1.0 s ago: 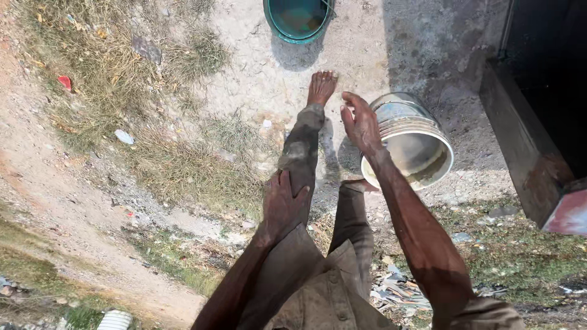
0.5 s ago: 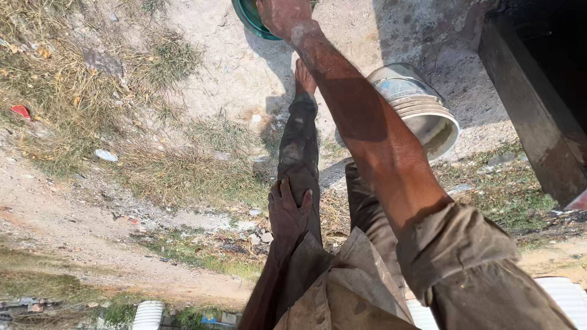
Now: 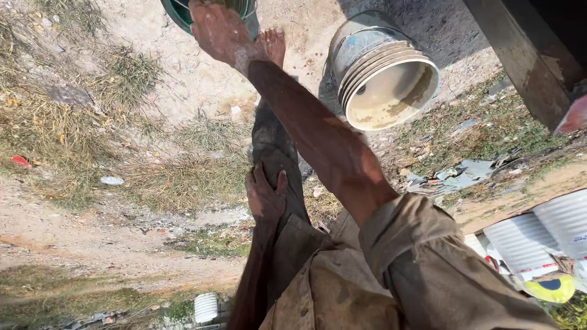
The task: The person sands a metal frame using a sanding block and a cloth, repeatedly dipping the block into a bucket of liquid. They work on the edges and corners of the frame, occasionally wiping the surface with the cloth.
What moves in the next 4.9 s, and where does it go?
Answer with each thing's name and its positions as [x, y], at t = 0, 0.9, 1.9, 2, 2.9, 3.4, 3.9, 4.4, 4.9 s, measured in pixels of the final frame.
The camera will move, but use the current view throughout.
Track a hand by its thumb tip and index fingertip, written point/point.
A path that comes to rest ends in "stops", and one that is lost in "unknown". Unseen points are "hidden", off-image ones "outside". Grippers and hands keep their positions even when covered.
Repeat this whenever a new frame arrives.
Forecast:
small green paint bucket: hidden [333, 139] [328, 135] [327, 136] [332, 138] [338, 138] [340, 128] [312, 163] [305, 133]
left hand: [283, 172]/[258, 160] [281, 99]/[286, 104] [260, 147]/[260, 149] [259, 148]/[260, 149] [274, 164]/[271, 161] [284, 165]/[279, 164] [263, 137]/[261, 141] [251, 139]/[256, 135] [215, 176]/[205, 165]

